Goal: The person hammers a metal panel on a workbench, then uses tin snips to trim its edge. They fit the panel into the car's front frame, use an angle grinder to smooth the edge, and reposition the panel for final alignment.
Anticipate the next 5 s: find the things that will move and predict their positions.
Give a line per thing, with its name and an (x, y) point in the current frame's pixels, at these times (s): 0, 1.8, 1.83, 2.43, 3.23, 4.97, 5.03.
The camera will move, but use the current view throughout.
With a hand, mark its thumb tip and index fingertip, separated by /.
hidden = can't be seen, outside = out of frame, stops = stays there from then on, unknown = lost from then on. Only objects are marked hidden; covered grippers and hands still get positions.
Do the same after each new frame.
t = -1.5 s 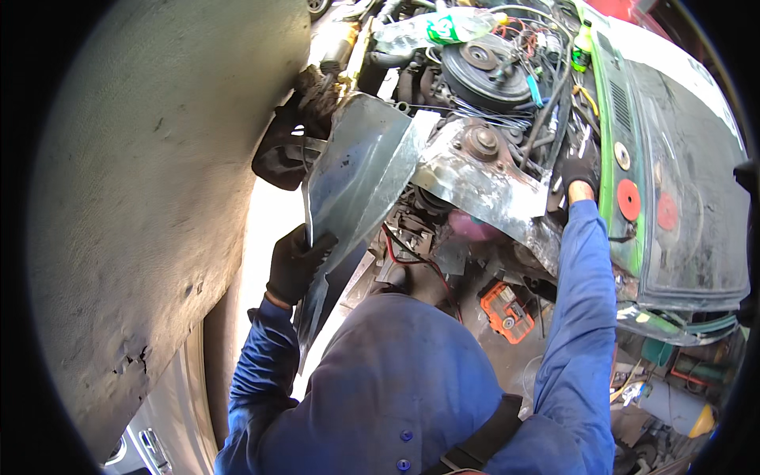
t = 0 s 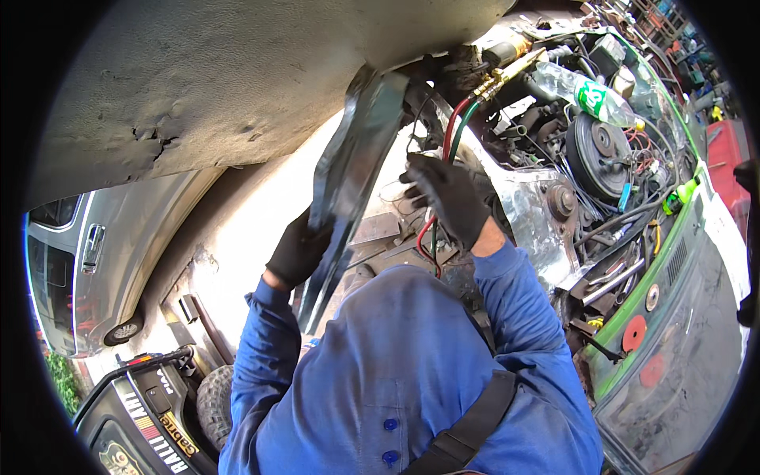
galvanized sheet metal panel: (354, 178) (268, 305) (265, 306) (189, 307) (195, 312) (190, 266) (191, 265)
orange angle grinder: (503, 51) hidden hidden (438, 188) (327, 243) (291, 288) (291, 288)
left hand: (328, 232)/(328, 221) (274, 329)/(271, 321) (271, 329)/(269, 323) (214, 319)/(212, 318) (186, 321)/(186, 307) (202, 296)/(183, 279) (202, 294)/(182, 278)
right hand: (414, 170)/(406, 169) (516, 50)/(529, 51) (522, 55)/(532, 54) (419, 258)/(428, 198) (311, 278)/(309, 250) (274, 323)/(272, 291) (273, 322)/(271, 290)

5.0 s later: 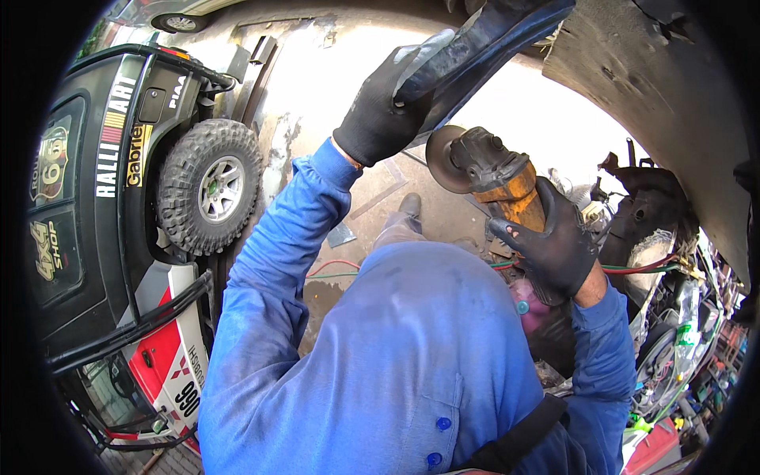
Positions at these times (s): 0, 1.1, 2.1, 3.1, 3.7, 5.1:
galvanized sheet metal panel: (481, 53) (488, 49) (489, 53) (517, 68) (515, 76) (394, 79)
orange angle grinder: (513, 202) (515, 193) (515, 194) (512, 197) (509, 200) (496, 200)
left hand: (435, 84)/(445, 42) (435, 78)/(450, 41) (439, 85)/(453, 47) (443, 101)/(460, 63) (444, 110)/(462, 68) (386, 89)/(382, 83)
right hand: (497, 223)/(506, 184) (498, 221)/(509, 183) (500, 221)/(511, 185) (497, 224)/(520, 182) (494, 228)/(517, 189) (495, 199)/(484, 195)

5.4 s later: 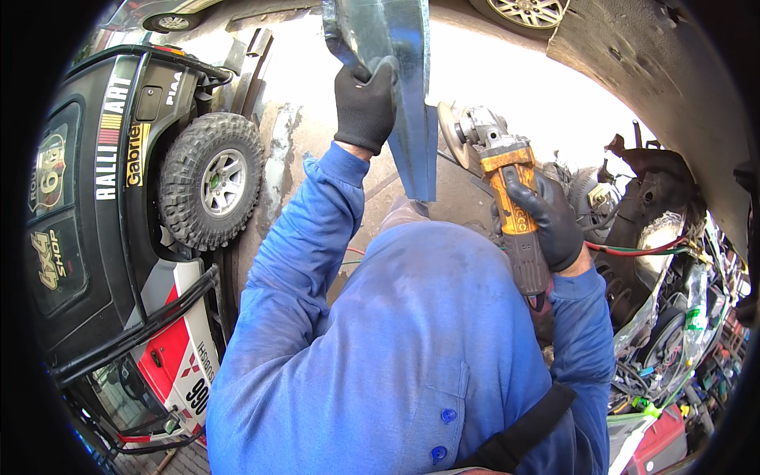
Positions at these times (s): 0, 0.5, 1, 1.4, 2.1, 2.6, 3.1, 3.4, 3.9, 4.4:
galvanized sheet metal panel: (398, 69) (450, 48) (444, 44) (414, 33) (368, 90) (383, 97) (393, 126) (396, 136) (412, 113) (408, 115)
orange angle grinder: (511, 188) (521, 178) (513, 181) (532, 194) (538, 210) (572, 245) (647, 262) (700, 296) (719, 311) (726, 271)
left hand: (388, 79)/(387, 69) (419, 74)/(423, 46) (410, 76)/(408, 54) (393, 67)/(389, 77) (389, 51)/(411, 74) (411, 83)/(428, 105) (390, 120)/(378, 124) (378, 158)/(352, 154) (392, 126)/(373, 115) (383, 132)/(366, 123)
right hand: (510, 186)/(498, 181) (506, 192)/(513, 165) (500, 192)/(504, 166) (529, 200)/(527, 184) (527, 217)/(538, 201) (571, 249)/(577, 234) (655, 269)/(657, 256) (710, 322)/(713, 297) (717, 318)/(721, 308) (720, 248)/(728, 270)

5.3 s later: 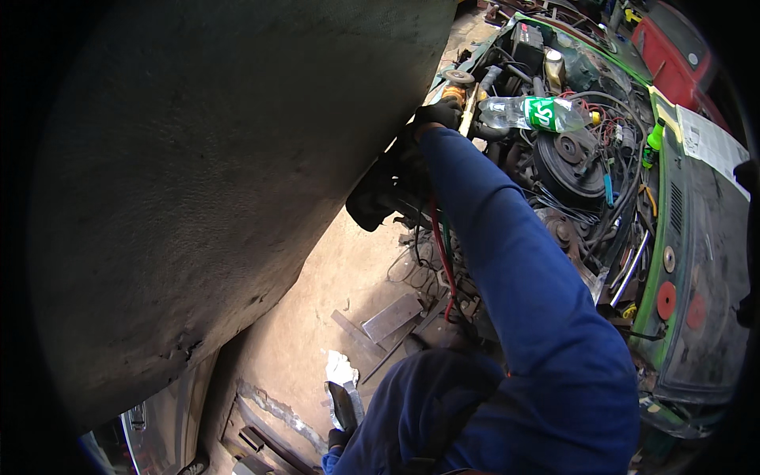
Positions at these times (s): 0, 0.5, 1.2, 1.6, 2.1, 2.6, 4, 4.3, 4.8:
galvanized sheet metal panel: (344, 392) (344, 388) (341, 383) (352, 368) (394, 364) (513, 386) (550, 359) (557, 342) (569, 335)
left hand: (355, 413)/(346, 420) (353, 413)/(345, 419) (343, 407)/(333, 412) (342, 385)/(332, 387) (348, 359)/(353, 363) (458, 374)/(467, 368) (475, 313)/(463, 312) (484, 286)/(466, 291) (496, 263)/(480, 266)
right hand: (405, 121)/(414, 102) (397, 140)/(402, 123) (390, 146)/(403, 126) (397, 358)/(390, 336) (422, 408)/(427, 372) (576, 407)/(588, 369) (612, 388)/(598, 374) (610, 376)/(603, 367) (610, 374)/(594, 354)

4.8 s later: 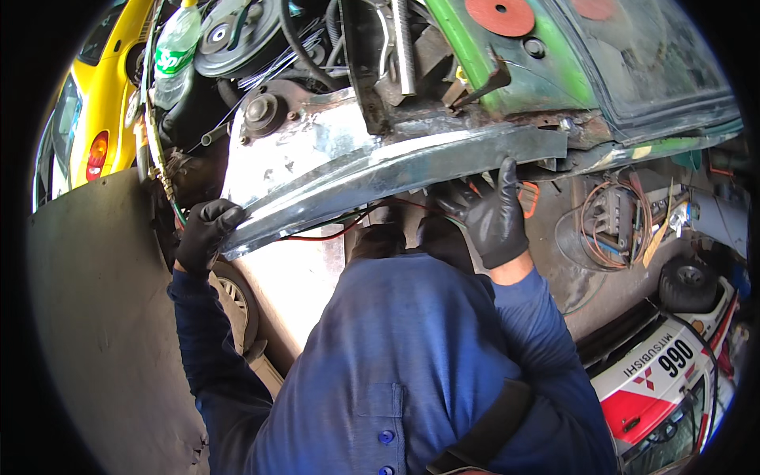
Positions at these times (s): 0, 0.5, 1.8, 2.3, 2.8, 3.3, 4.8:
galvanized sheet metal panel: (392, 176) (394, 178) (403, 171) (410, 169) (412, 172) (407, 175) (428, 175)
left hand: (240, 212)/(242, 222) (240, 223)/(241, 227) (261, 236)/(241, 190) (255, 240)/(247, 194) (257, 237)/(247, 194) (265, 227)/(253, 184) (274, 236)/(259, 199)
right hand: (513, 165)/(477, 150) (500, 176)/(464, 163) (477, 174)/(461, 165) (476, 183)/(469, 165) (482, 186)/(472, 169) (543, 173)/(539, 161) (553, 165)/(553, 156)

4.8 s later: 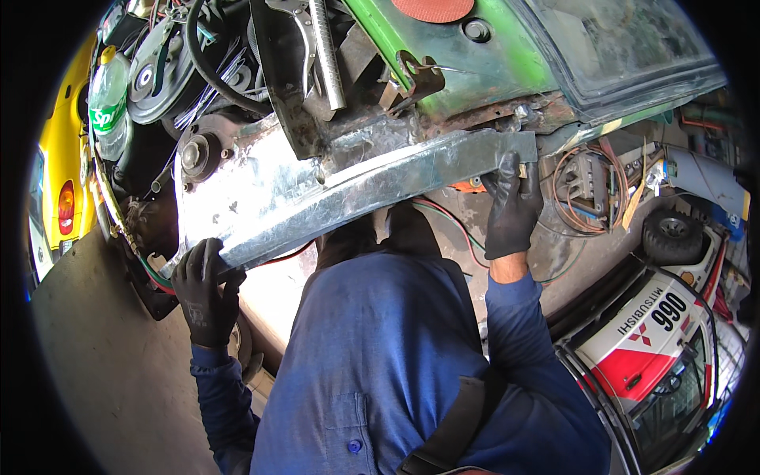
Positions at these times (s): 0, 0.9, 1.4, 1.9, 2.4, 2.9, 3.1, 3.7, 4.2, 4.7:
galvanized sheet metal panel: (374, 190) (383, 182) (393, 179) (392, 177) (369, 186) (375, 185) (370, 187) (364, 188) (352, 188) (340, 194)
left hand: (238, 273)/(215, 242) (243, 268)/(223, 233) (245, 271)/(226, 235) (247, 266)/(226, 236) (258, 260)/(231, 233) (248, 264)/(221, 239) (243, 271)/(213, 245) (237, 273)/(212, 243) (246, 277)/(217, 249) (244, 266)/(214, 238)
right hand: (511, 156)/(512, 143) (515, 148)/(535, 134) (516, 147)/(540, 135) (499, 147)/(543, 132) (509, 146)/(514, 141) (494, 153)/(505, 146) (485, 155)/(493, 158) (483, 147)/(498, 145) (491, 147)/(506, 138) (523, 159)/(526, 158)

